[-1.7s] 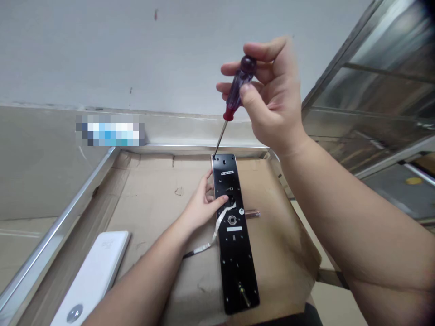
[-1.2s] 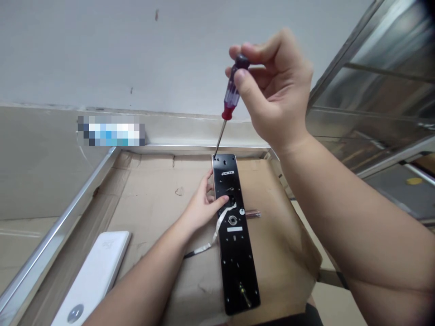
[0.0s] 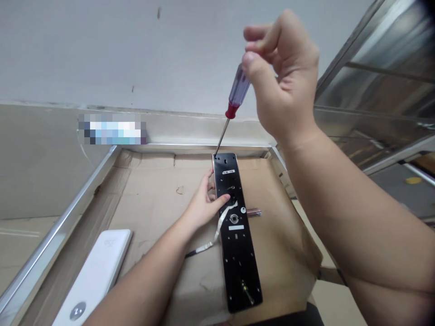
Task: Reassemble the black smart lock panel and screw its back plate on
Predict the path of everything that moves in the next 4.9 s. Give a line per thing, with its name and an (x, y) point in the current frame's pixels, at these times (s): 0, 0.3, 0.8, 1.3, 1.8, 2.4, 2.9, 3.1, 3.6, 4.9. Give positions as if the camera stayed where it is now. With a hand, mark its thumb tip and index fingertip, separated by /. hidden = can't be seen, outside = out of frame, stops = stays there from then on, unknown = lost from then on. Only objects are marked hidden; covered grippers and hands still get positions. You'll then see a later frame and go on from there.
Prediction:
left hand: (229, 194)/(212, 169) (229, 195)/(214, 170) (230, 194)/(213, 170) (230, 195)/(213, 169) (230, 195)/(214, 169) (230, 195)/(214, 169) (230, 195)/(214, 170) (230, 195)/(214, 170) (231, 195)/(215, 170) (229, 195)/(220, 176)
right hand: (248, 63)/(258, 73) (239, 63)/(261, 75) (238, 63)/(260, 73) (232, 69)/(255, 72) (240, 69)/(255, 71) (238, 68)/(262, 75) (240, 73)/(263, 74) (231, 72)/(260, 66) (242, 61)/(272, 69) (234, 92)/(259, 65)

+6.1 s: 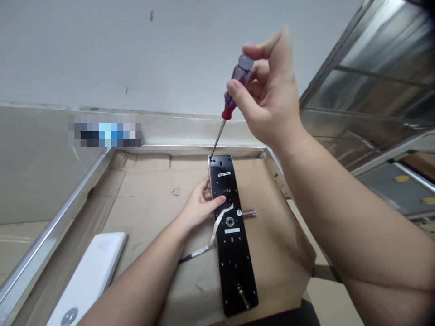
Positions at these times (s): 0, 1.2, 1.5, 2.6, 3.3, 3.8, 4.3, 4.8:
purple-handled screwdriver: (229, 107) (252, 208) (251, 209) (265, 239) stops
white-wrapped connector cable: (212, 239) (212, 239) (206, 203) (176, 219) (227, 203) (227, 255) (238, 260) (271, 234)
left hand: (227, 197)/(222, 180) (224, 213)/(215, 194) (215, 200)/(211, 202) (222, 203)/(220, 202) (219, 198)/(217, 199) (215, 195)/(217, 196) (215, 195)/(218, 190) (213, 193)/(211, 181)
right hand: (224, 94)/(242, 59) (243, 191)/(241, 184) (244, 193)/(241, 185) (227, 202)/(228, 206) (226, 204)/(227, 206) (226, 232)/(231, 231) (228, 243)/(236, 247) (240, 221)/(238, 222)

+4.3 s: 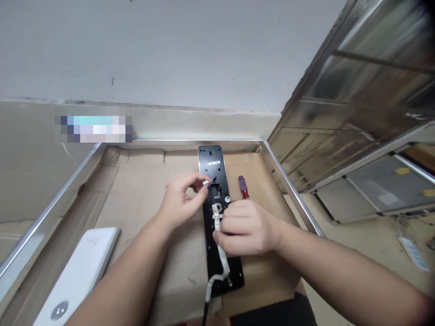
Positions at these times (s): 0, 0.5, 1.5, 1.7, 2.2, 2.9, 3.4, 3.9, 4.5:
purple-handled screwdriver: (245, 195) (245, 195) (245, 195) (245, 195) (245, 195) (245, 195) (248, 202) (249, 201) (272, 193)
white-wrapped connector cable: (222, 252) (254, 224) (239, 167) (238, 166) (236, 162) (187, 164) (177, 187) (178, 184) (179, 175)
left hand: (206, 189)/(210, 184) (203, 186)/(200, 174) (210, 198)/(202, 187) (204, 187)/(202, 179) (195, 180)/(195, 183) (189, 177)/(186, 176) (176, 198)/(175, 193) (188, 196)/(186, 183) (217, 194)/(206, 169)
right hand: (217, 236)/(225, 240) (229, 214)/(226, 215) (243, 168)/(246, 170) (240, 163)/(246, 173) (243, 157)/(247, 163) (229, 179)/(226, 172) (238, 187)/(239, 177) (243, 193)/(239, 175) (264, 198)/(297, 154)

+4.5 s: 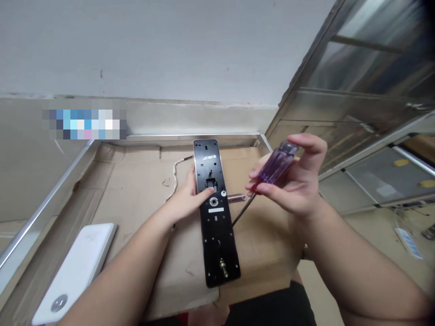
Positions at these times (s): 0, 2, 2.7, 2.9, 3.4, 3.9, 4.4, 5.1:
purple-handled screwdriver: (262, 184) (258, 210) (262, 240) (261, 237) (265, 231) (265, 224) (260, 255) (262, 248)
black smart lock panel: (215, 207) (208, 196) stops
left hand: (213, 188)/(202, 164) (207, 177)/(203, 163) stops
right hand: (258, 191)/(290, 144) (252, 223)/(252, 205) (308, 305)/(277, 241) (308, 285)/(277, 239) (307, 270)/(279, 280) (324, 210)/(299, 262) unknown

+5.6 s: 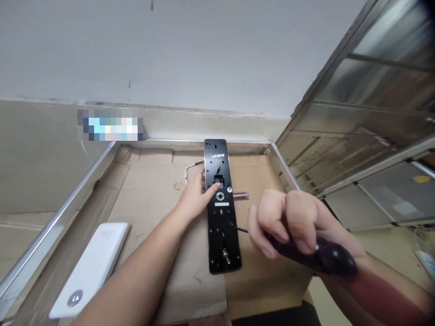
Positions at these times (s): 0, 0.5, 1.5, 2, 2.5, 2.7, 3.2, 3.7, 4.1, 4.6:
purple-handled screwdriver: (280, 244) (283, 234) (289, 240) (295, 230) (287, 232) (284, 226) (286, 227) (280, 235) (294, 236) (296, 183)
left hand: (219, 184)/(210, 168) (218, 184)/(208, 166) (218, 184)/(207, 166) (218, 184)/(207, 167) (218, 184)/(207, 167) (218, 184)/(207, 167) (218, 184)/(207, 166) (218, 184)/(206, 166) (217, 183)/(205, 167) (229, 214)/(231, 215)
right hand: (376, 311)/(313, 259) (349, 251)/(317, 235) (352, 242)/(329, 255) (376, 249)/(337, 222) (360, 213)/(311, 240) (378, 248)/(318, 218) (379, 219)/(313, 224) (381, 247)/(306, 257) outside/(339, 261) (370, 127)/(342, 164)

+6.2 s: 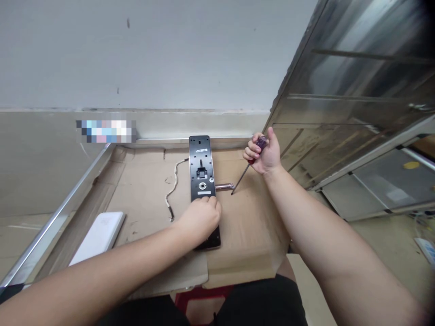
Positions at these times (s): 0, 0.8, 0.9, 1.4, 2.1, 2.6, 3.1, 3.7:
purple-handled screwdriver: (251, 162) (249, 161) (250, 161) (248, 161) (245, 160) (250, 162) (274, 135) (216, 107)
black smart lock panel: (203, 189) (203, 189) (203, 189) (203, 189) (204, 191) (215, 203) (219, 209) (218, 209)
left hand: (212, 215)/(213, 215) (168, 193)/(167, 196) (163, 193)/(161, 197) (160, 194)/(158, 196) (202, 164)/(208, 167) (211, 171)/(213, 170) (213, 173)/(209, 166) (212, 172)/(204, 159)
right hand: (270, 125)/(260, 142) (265, 127)/(258, 140) (264, 128)/(258, 140) (263, 127)/(257, 140) (249, 138)/(252, 142) (254, 133)/(255, 139) (335, 85)/(304, 108) (239, 39)/(229, 75)

